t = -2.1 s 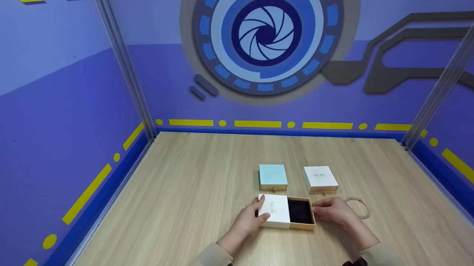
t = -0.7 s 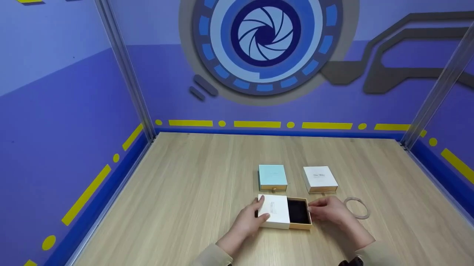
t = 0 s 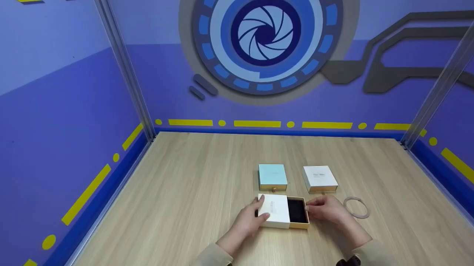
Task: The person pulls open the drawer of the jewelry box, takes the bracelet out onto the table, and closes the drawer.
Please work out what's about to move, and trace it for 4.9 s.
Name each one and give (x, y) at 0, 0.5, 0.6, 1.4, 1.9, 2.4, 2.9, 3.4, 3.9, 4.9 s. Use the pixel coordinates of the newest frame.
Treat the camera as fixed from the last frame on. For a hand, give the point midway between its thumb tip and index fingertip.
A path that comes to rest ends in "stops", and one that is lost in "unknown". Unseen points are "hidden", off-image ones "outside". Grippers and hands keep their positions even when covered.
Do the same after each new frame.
right hand: (308, 210) (306, 210) (305, 210) (303, 210) (301, 210) (300, 209) (297, 210) (296, 210) (293, 209) (291, 209)

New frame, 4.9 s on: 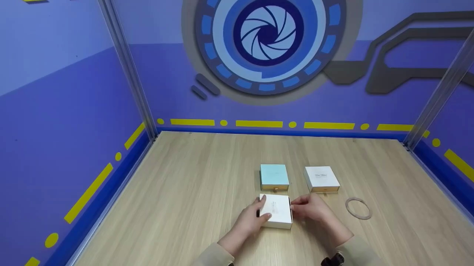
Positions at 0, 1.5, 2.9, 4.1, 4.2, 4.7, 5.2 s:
right hand: (293, 209) (290, 208) (290, 207) (285, 217) (285, 217) (287, 211) (286, 209)

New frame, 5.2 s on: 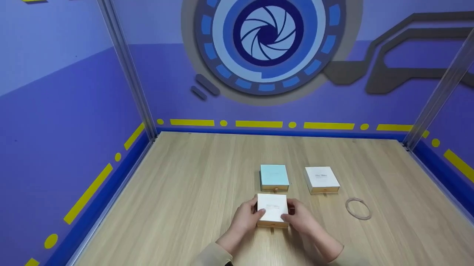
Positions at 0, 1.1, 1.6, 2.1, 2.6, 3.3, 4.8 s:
white jewelry box: (273, 210) (236, 190) (232, 179) stops
left hand: (263, 203) (229, 187) (224, 176) (224, 174) (220, 171) (256, 164) (265, 181)
right hand: (286, 209) (250, 190) (246, 179) (245, 177) (251, 172) (286, 165) (288, 181)

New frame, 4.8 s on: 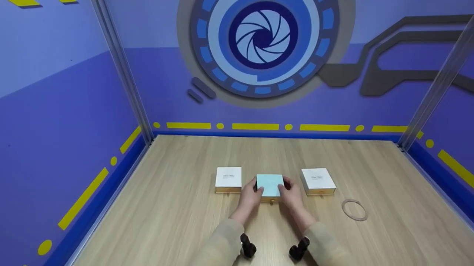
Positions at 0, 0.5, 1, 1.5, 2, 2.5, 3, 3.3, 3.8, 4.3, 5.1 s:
light blue jewelry box: (270, 188) (271, 195) (272, 205) (272, 209) stops
left hand: (262, 183) (262, 191) (263, 199) (263, 204) (263, 204) (263, 204) (265, 206) (265, 207) (267, 205) (270, 206) unknown
right hand: (285, 183) (285, 189) (286, 198) (287, 203) (285, 203) (283, 203) (286, 210) (287, 208) (288, 205) (288, 202) (291, 210)

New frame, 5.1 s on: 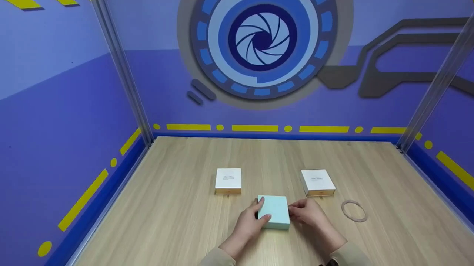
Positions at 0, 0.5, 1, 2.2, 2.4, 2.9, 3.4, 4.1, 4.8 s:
right hand: (291, 211) (291, 213) (291, 214) (294, 215) (294, 215) (297, 215) (298, 215) (302, 216) (307, 216)

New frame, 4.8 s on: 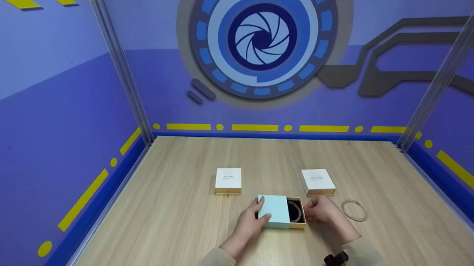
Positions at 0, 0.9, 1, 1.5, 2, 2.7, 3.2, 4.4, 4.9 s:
right hand: (307, 216) (312, 215) (313, 216) (314, 215) (316, 216) (310, 200) (301, 204) stops

